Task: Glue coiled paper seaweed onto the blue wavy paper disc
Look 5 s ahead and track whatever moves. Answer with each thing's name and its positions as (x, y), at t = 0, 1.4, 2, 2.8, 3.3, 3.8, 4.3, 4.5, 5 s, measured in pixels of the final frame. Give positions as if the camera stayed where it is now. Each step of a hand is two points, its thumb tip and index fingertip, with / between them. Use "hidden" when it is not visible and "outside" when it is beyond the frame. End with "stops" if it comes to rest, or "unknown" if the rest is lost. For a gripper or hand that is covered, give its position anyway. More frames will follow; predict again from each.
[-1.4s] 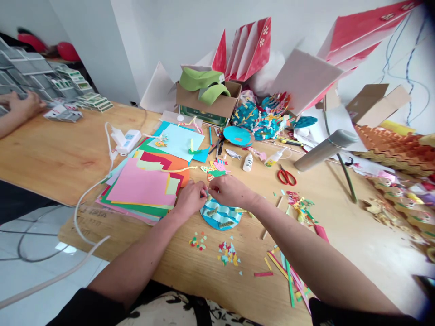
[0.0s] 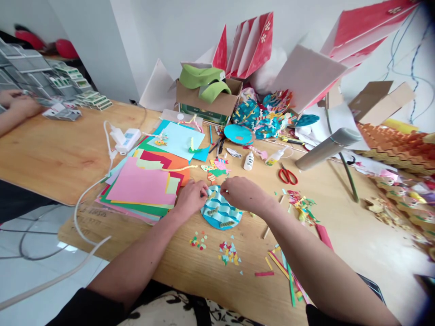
yellow coiled paper seaweed: (251, 215) (251, 215) (251, 215) (251, 215) (251, 215) (249, 202) (291, 189) (283, 188) (268, 191)
left hand: (202, 197)/(208, 193) (202, 197)/(208, 194) (202, 197)/(209, 193) (201, 194)/(206, 189) (202, 185)/(202, 173) (199, 183)/(194, 168) (213, 192)/(213, 175) (230, 200)/(234, 188) (242, 204)/(239, 199)
right hand: (226, 192)/(223, 195) (225, 200)/(217, 205) (224, 200)/(216, 204) (272, 221)/(254, 212) (281, 228)/(270, 225) (255, 212)/(253, 213) (269, 196)/(272, 200) (257, 196)/(261, 201) (243, 200)/(251, 203)

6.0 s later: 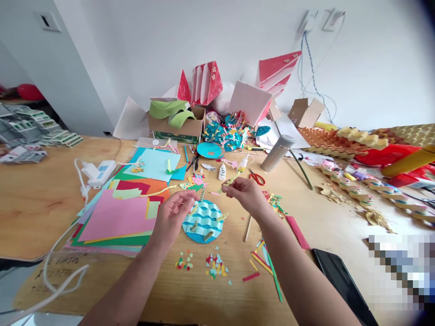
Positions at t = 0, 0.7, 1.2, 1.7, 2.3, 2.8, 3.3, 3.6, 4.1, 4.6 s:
yellow coiled paper seaweed: (227, 184) (214, 197) (213, 199) (212, 200) stops
left hand: (195, 199)/(195, 195) (181, 193)/(181, 190) (186, 199)/(185, 194) (186, 198)/(185, 194) (186, 199)/(186, 195) (186, 198)/(185, 195) (185, 198)/(185, 195) (185, 199)/(185, 195) (185, 198)/(185, 195) (191, 194)/(191, 190)
right hand: (220, 189)/(226, 193) (211, 204)/(215, 206) (212, 205)/(217, 205) (211, 206)/(216, 206) stops

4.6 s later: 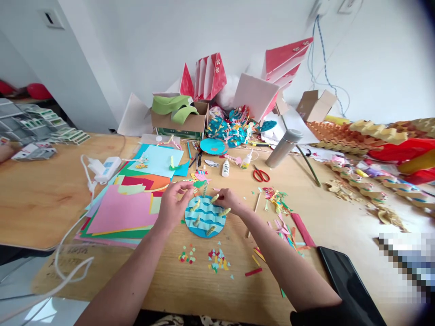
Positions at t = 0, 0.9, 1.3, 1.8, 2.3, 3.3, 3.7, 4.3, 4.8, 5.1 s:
left hand: (194, 190)/(193, 186) (216, 192)/(219, 195) (216, 193)/(219, 197) (208, 181)/(209, 179) (189, 193)/(190, 191) (189, 196)/(191, 193) stops

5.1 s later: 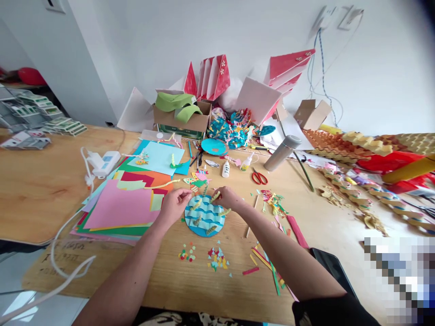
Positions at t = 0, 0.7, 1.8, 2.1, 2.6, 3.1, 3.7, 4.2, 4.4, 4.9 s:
left hand: (190, 195)/(192, 194) (191, 196)/(192, 195) (213, 193)/(212, 195) (212, 193)/(212, 195) (213, 188)/(214, 191) (213, 195)/(215, 189) (201, 188)/(202, 181) (199, 190)/(200, 184) (198, 190)/(200, 185) (209, 186)/(212, 184)

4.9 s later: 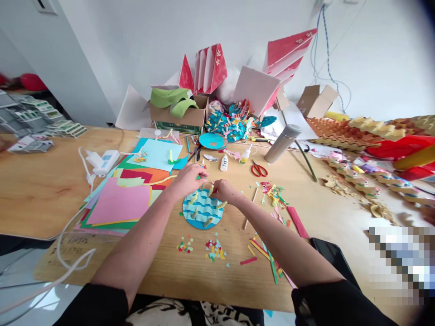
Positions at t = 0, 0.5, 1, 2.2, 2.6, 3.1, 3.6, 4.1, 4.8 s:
left hand: (205, 180)/(208, 177) (213, 190)/(210, 189) (210, 186)/(213, 189) (209, 190)/(210, 189) (208, 188)/(210, 189) (210, 192)/(211, 188) (209, 186)/(211, 191) (208, 185)/(209, 190) (207, 184)/(212, 177)

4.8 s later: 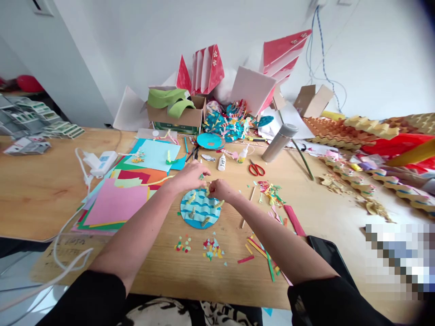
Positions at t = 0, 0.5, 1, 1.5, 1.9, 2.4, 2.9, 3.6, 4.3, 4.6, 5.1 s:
left hand: (204, 183)/(209, 176) (201, 182)/(204, 178) (205, 189)/(205, 189) (205, 189)/(207, 190) (207, 188)/(209, 189) (206, 188)/(209, 188) (209, 186)/(209, 189) (203, 186)/(206, 176) (190, 183)/(193, 177) (188, 187)/(191, 185) (188, 192)/(192, 192)

